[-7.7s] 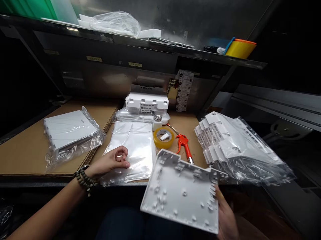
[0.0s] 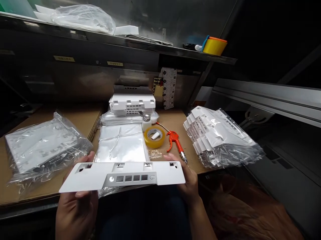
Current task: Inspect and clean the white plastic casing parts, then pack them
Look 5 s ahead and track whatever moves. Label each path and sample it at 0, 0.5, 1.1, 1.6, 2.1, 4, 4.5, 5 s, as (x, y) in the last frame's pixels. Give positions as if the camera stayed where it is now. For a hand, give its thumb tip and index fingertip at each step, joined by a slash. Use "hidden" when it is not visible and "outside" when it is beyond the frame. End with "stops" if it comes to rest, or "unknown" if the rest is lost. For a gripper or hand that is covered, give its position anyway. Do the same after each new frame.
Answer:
white plastic casing: (124, 176) (142, 177) (132, 168) (131, 171) (134, 170) (127, 172) (112, 170) (96, 167)
small white cleaning pad: (155, 135) (155, 135) (155, 135) (155, 135) (155, 135) (155, 135) (152, 133) (147, 116)
right hand: (174, 170)/(170, 156) (176, 175)/(175, 159) (185, 167)/(183, 155) (180, 178)/(173, 168) (180, 176)/(174, 165) (171, 145)/(166, 141) (151, 138)/(152, 135) (148, 115)/(147, 116)

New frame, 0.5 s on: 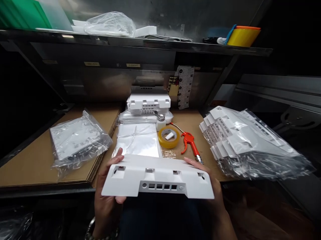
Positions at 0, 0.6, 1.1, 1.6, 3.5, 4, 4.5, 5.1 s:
white plastic casing: (158, 177) (148, 167) (147, 170) (149, 169) (143, 171) (130, 166) (116, 162) (124, 160)
small white cleaning pad: (170, 136) (170, 136) (170, 136) (170, 136) (170, 136) (166, 133) (161, 116) (159, 114)
left hand: (125, 197)/(119, 159) (105, 192)/(113, 189) (99, 198)/(116, 161) (107, 191)/(101, 199) (127, 179)/(131, 174) unknown
right hand: (193, 180)/(192, 162) (203, 173)/(200, 159) (197, 184)/(189, 172) (197, 181)/(190, 168) (188, 148)/(182, 143) (166, 138)/(167, 135) (163, 115)/(162, 116) (158, 116)/(158, 115)

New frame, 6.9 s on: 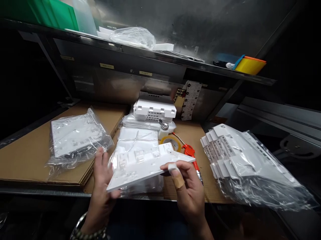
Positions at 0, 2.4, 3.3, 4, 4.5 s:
white plastic casing: (146, 167) (136, 192) (142, 202) (139, 197) (190, 200)
small white cleaning pad: (172, 167) (182, 151) (138, 159) (168, 147) (169, 148)
left hand: (116, 186)/(108, 152) (103, 173)/(117, 155) (136, 172)/(138, 160) (107, 176)/(132, 171) (140, 185)/(140, 180)
right hand: (173, 172)/(170, 168) (185, 154)/(182, 150) (142, 162)/(137, 158) (171, 147)/(170, 147) (216, 204)/(203, 196)

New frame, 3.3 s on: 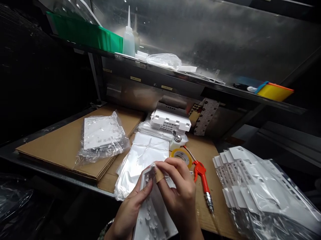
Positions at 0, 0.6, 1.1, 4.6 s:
white plastic casing: (153, 210) (150, 204) (196, 225) (292, 193)
small white cleaning pad: (153, 166) (179, 160) stops
clear plastic bag: (140, 160) (140, 160) (140, 160) outside
left hand: (152, 178)/(152, 167) (126, 176)/(145, 176) (150, 193)/(150, 188) outside/(305, 215)
right hand: (161, 170)/(157, 164) (184, 161)/(182, 161) (228, 239)/(213, 226) outside

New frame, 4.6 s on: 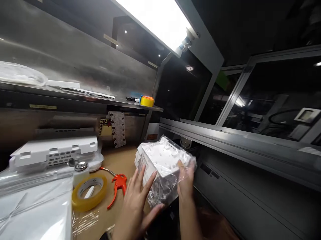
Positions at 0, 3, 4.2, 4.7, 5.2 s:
white plastic casing: (167, 159) (157, 158) stops
small white cleaning pad: (89, 193) (89, 193) (77, 221) (62, 224) (89, 214)
clear plastic bag: (170, 167) (155, 166) stops
right hand: (181, 160)/(184, 154) (93, 236)/(84, 229) (78, 225)/(79, 210) (63, 230)/(59, 223) (84, 222)/(91, 206)

